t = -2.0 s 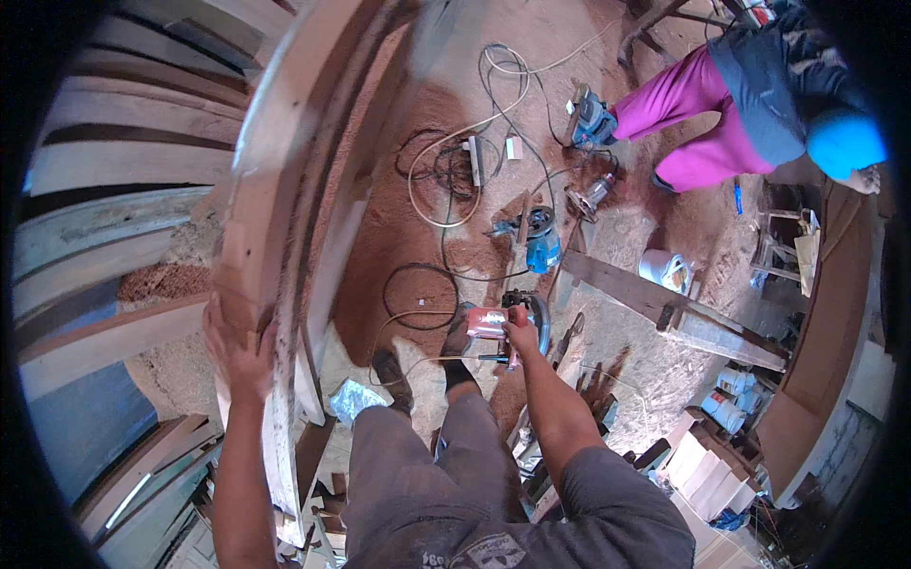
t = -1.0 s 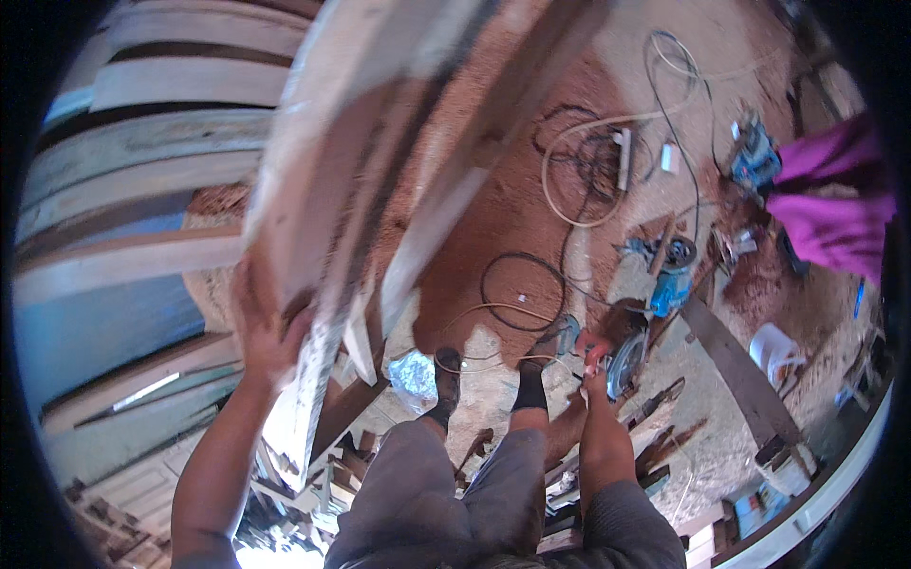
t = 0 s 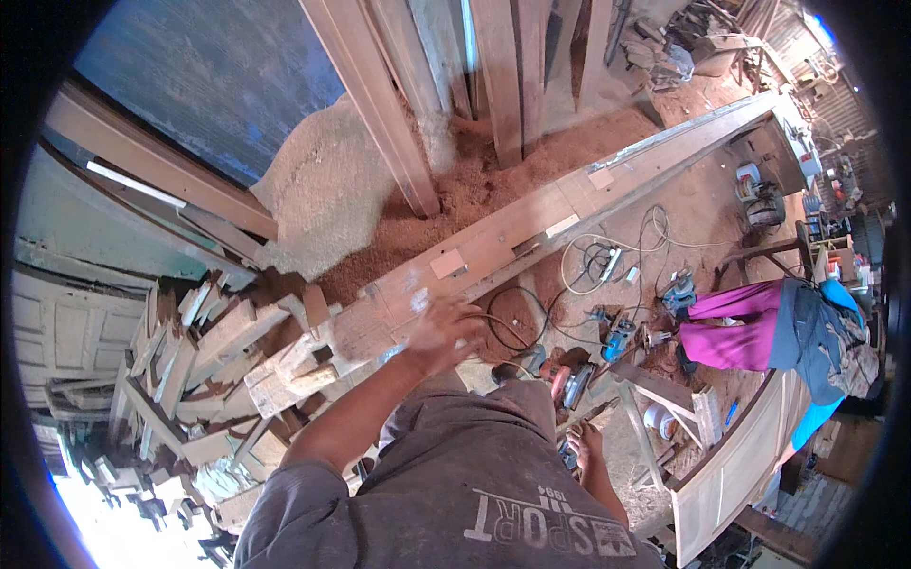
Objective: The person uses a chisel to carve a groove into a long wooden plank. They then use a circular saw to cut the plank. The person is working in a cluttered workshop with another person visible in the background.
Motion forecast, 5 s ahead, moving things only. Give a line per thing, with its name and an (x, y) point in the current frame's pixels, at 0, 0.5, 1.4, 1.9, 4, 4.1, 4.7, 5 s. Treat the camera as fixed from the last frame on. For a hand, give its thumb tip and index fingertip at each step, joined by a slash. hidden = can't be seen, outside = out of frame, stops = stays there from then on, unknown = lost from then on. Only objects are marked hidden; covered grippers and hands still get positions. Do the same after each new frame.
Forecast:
black and red corded trim router: (659, 339) (659, 339) (659, 339) (659, 339) (647, 361) (649, 363) (626, 309) (654, 338)
left hand: (477, 347)/(483, 320) (425, 310)/(412, 249) (583, 229)/(584, 197) (595, 200)/(598, 170) unknown
right hand: (582, 419)/(578, 420) (576, 422)/(573, 422) (569, 427)/(564, 426) (609, 396)/(600, 398) (639, 352)/(648, 364) (636, 354)/(643, 365) (616, 314)/(598, 318) (651, 348)/(635, 344)

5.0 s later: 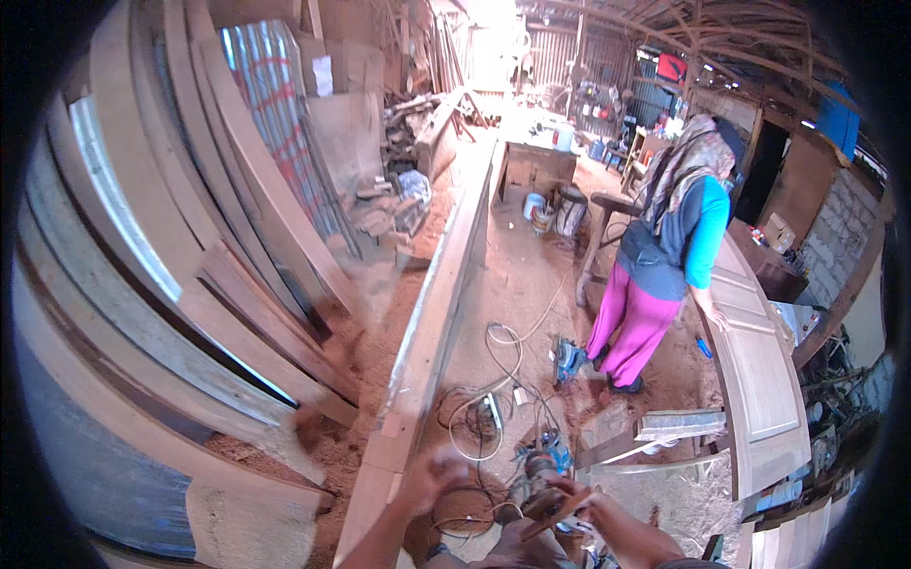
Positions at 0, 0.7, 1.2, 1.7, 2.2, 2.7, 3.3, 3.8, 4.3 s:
black and red corded trim router: (541, 481) (424, 567) hidden outside outside outside (547, 535) (596, 395) (573, 287)
left hand: (462, 469)/(461, 450) outside/(410, 517) unknown
right hand: (551, 481)/(539, 487) outside/(405, 554) (481, 533)/(470, 497) (462, 489)/(448, 519) (465, 478)/(454, 502) (534, 538)/(518, 514) (494, 532)/(515, 497) (561, 422)/(572, 404) (537, 322)/(543, 313)

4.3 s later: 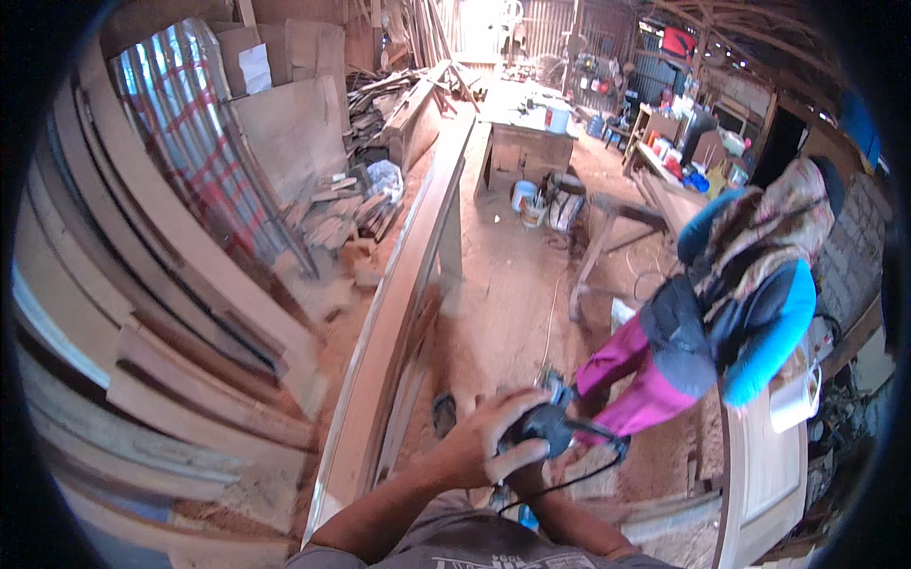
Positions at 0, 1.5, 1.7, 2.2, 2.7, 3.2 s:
black and red corded trim router: (538, 431) (491, 126) (483, 110) (479, 110) (478, 103) (479, 101)
left hand: (538, 448)/(543, 397) (455, 192)/(432, 177) (455, 174)/(429, 169) stops
right hand: (489, 439)/(500, 421) (477, 131)/(484, 130) (470, 113)/(478, 112) (469, 115)/(477, 113) (468, 106)/(474, 107) (468, 104)/(477, 102)

